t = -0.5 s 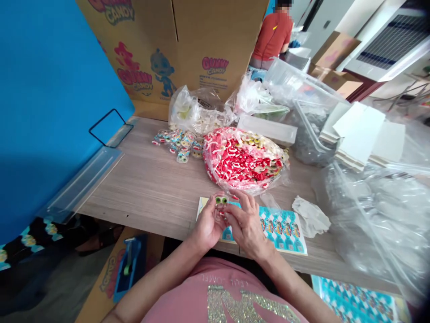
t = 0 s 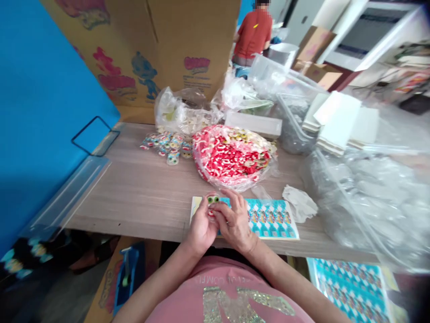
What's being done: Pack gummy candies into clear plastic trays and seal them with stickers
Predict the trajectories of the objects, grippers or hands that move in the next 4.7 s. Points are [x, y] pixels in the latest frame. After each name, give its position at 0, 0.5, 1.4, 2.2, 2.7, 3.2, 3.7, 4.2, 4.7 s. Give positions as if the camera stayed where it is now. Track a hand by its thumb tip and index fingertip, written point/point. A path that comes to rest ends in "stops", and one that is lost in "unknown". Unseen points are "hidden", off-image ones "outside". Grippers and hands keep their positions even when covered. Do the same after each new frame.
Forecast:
small clear plastic tray with gummy eyes: [213, 205] [216, 210] [207, 209] [211, 203] [213, 204] [218, 206] [202, 214] [210, 199] [213, 202]
left hand: [205, 198]/[212, 193] [213, 204]/[220, 200] [207, 200]/[212, 198] [214, 194]/[214, 192] [209, 194]/[214, 189] [226, 215]/[219, 188] [204, 216]/[199, 218] [210, 202]/[207, 203] [213, 206]/[208, 205]
right hand: [214, 212]/[208, 209] [303, 202]/[295, 197] [291, 188]/[286, 191] [238, 204]/[241, 184] [217, 209]/[212, 195] [225, 208]/[220, 193] [222, 207]/[219, 200] [221, 200]/[219, 203] [229, 200]/[228, 204]

